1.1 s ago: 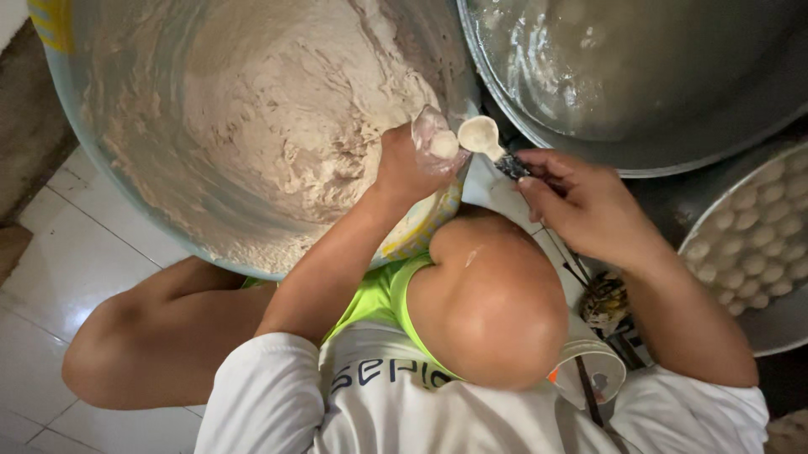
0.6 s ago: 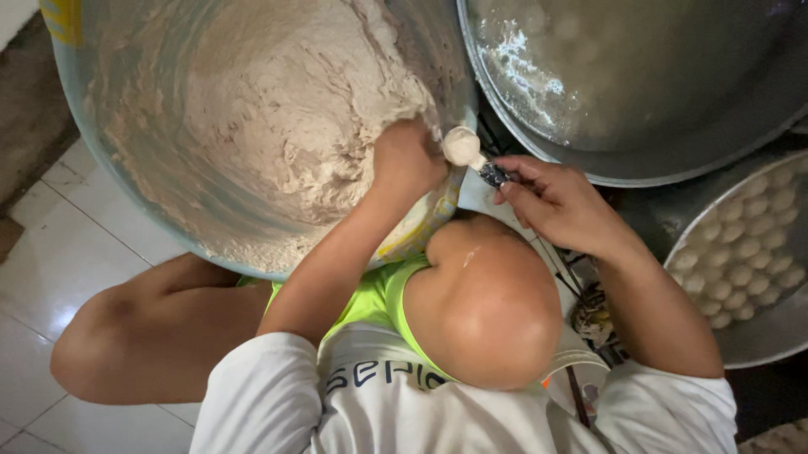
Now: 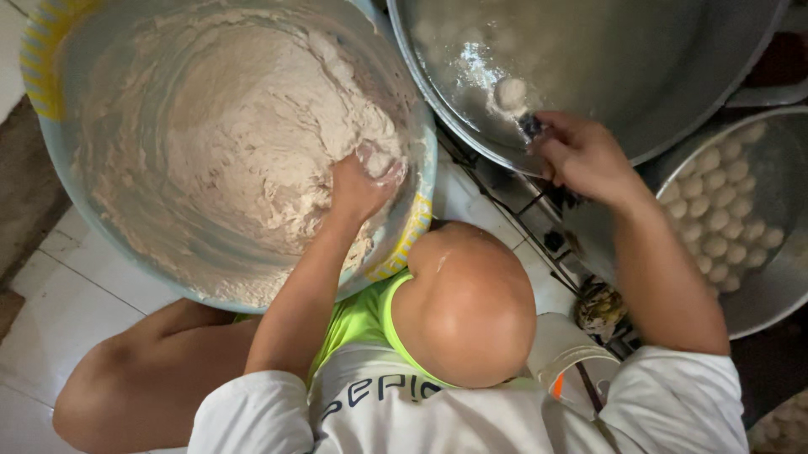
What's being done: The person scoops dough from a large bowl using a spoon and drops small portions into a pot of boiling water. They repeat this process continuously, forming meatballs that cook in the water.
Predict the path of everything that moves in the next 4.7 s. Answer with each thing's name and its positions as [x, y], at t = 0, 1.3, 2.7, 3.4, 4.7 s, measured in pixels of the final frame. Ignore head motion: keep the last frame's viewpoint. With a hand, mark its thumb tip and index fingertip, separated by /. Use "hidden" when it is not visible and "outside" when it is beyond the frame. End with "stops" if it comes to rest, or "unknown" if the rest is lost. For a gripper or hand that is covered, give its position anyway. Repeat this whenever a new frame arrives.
white spoon with dark handle: [523, 116] [450, 180] [451, 179] [531, 96] [452, 179]
small dough ball: hidden hidden [428, 166] [522, 72] hidden
left hand: [399, 164]/[380, 151] [422, 177]/[404, 159] [436, 175]/[425, 161] [379, 175]/[360, 167] [429, 172]/[420, 156]
right hand: [541, 144]/[537, 118] [478, 199]/[464, 180] [478, 203]/[470, 175] [537, 133]/[540, 103] [477, 201]/[467, 182]

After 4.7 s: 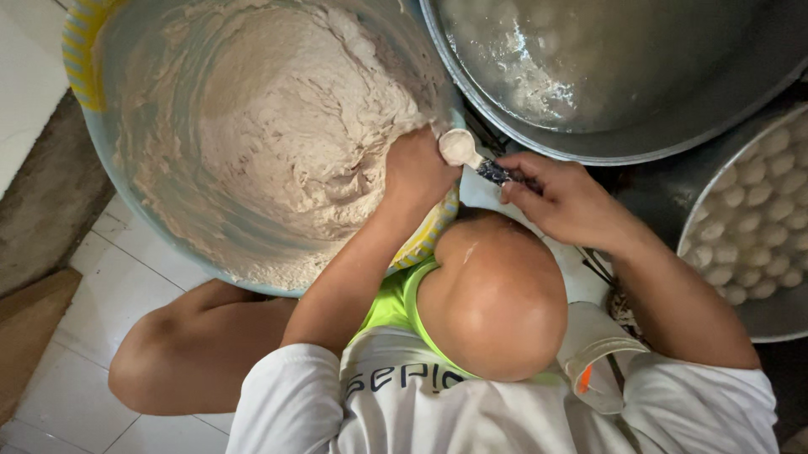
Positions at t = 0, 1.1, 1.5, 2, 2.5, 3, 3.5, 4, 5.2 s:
white spoon with dark handle: [480, 164] [497, 139] [519, 118] [532, 111] [537, 109] [564, 107] [632, 89] [631, 120] [620, 79]
left hand: [456, 157]/[447, 139] [297, 116]/[276, 121] [255, 111]/[230, 117] [296, 157]/[292, 154] [356, 124]/[349, 138] [380, 122]/[359, 122] [379, 132]/[360, 133] [377, 130]/[359, 135] [357, 128]/[344, 130]
right hand: [506, 188]/[496, 167] [523, 163]/[519, 128] [540, 148]/[542, 110] [551, 138]/[554, 102] [557, 137]/[558, 101] [568, 135]/[576, 100] [622, 87]/[615, 86] [652, 78]/[680, 56] [624, 109]/[640, 78]

